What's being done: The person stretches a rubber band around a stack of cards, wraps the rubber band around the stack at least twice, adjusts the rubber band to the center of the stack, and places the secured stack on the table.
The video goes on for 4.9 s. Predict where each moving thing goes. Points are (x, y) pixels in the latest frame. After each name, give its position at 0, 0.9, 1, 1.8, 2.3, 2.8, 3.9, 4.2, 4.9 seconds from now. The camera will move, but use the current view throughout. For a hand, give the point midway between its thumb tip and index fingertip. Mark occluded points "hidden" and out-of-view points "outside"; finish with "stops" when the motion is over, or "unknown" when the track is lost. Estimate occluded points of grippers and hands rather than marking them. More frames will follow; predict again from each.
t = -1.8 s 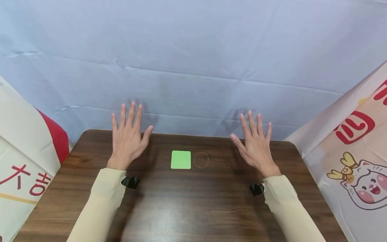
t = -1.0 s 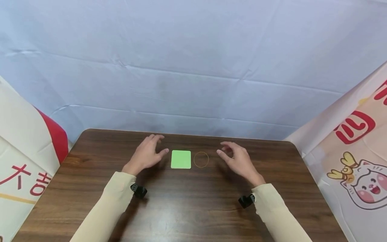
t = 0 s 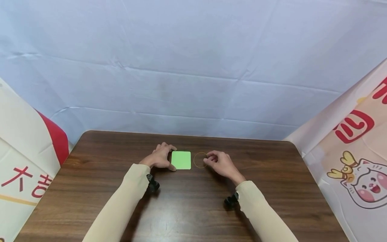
stack of green square cards: (181, 160) (182, 159) (182, 159) (183, 157) (183, 158) (183, 157) (184, 150) (185, 149) (189, 148)
thin yellow rubber band: (201, 160) (201, 160) (201, 160) (200, 160) (202, 162) (203, 164) (223, 150) (224, 147) (213, 152)
left hand: (181, 159) (182, 157) (182, 156) (183, 156) (182, 157) (182, 157) (182, 149) (183, 147) (187, 146)
right hand: (210, 158) (209, 153) (209, 153) (209, 155) (211, 156) (211, 161) (225, 145) (225, 143) (214, 151)

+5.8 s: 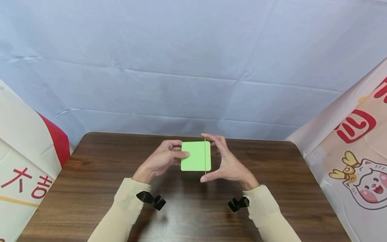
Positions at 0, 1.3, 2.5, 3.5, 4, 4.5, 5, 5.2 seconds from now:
stack of green square cards: (196, 156) (185, 140) (182, 133) (187, 150) (189, 161) (190, 165) stops
thin yellow rubber band: (205, 157) (195, 154) (188, 134) (192, 154) (196, 165) stops
left hand: (196, 153) (184, 141) (180, 133) (185, 145) (188, 155) (190, 159) stops
right hand: (206, 156) (202, 180) (207, 151) (206, 157) (205, 161) (204, 165) (201, 163) (204, 161)

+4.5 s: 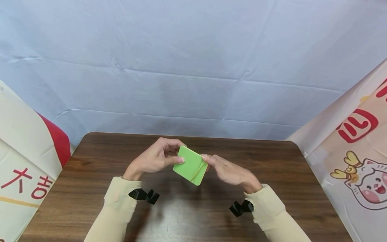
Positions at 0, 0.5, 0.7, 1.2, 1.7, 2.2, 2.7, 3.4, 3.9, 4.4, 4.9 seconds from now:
stack of green square cards: (190, 165) (192, 166) (192, 165) (191, 162) (193, 155) (196, 156) (198, 157) (198, 159) stops
thin yellow rubber band: (198, 169) (198, 170) (198, 168) (196, 165) (199, 156) (203, 157) (204, 157) (203, 160) stops
left hand: (190, 159) (191, 160) (191, 159) (190, 157) (192, 153) (195, 153) stops
right hand: (204, 165) (202, 163) (205, 161) (207, 160) (209, 151) (210, 148) (210, 148) (206, 149) (207, 149) (204, 150) (203, 150)

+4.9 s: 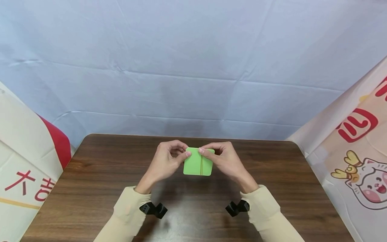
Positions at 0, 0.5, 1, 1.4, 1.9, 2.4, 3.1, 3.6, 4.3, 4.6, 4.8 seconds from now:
stack of green square cards: (198, 161) (198, 161) (201, 163) (200, 161) (201, 161) (198, 157) (197, 152) (199, 149) stops
thin yellow rubber band: (201, 162) (202, 161) (202, 163) (202, 161) (202, 161) (200, 157) (198, 152) (200, 149) stops
left hand: (195, 153) (194, 153) (198, 154) (197, 153) (197, 153) (193, 149) (191, 145) (195, 154) stops
right hand: (203, 151) (206, 150) (202, 152) (205, 149) (205, 149) (208, 153) (206, 164) (207, 160) (205, 161) stops

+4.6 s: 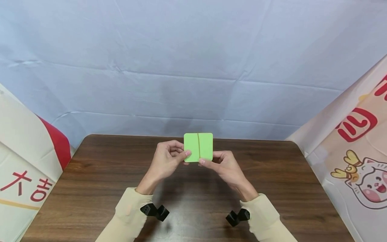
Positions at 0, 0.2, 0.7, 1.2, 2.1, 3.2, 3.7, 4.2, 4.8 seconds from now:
stack of green square cards: (198, 147) (198, 147) (199, 147) (199, 146) (198, 146) (195, 153) (195, 157) (191, 166) (186, 172)
thin yellow rubber band: (199, 147) (199, 147) (199, 147) (199, 146) (198, 146) (195, 153) (195, 157) (191, 166) (186, 172)
left hand: (195, 152) (195, 151) (195, 151) (196, 151) (195, 152) (191, 157) (192, 154) (190, 168) (186, 172)
right hand: (203, 160) (203, 159) (202, 159) (202, 159) (201, 158) (207, 154) (206, 158) (202, 167) (195, 172)

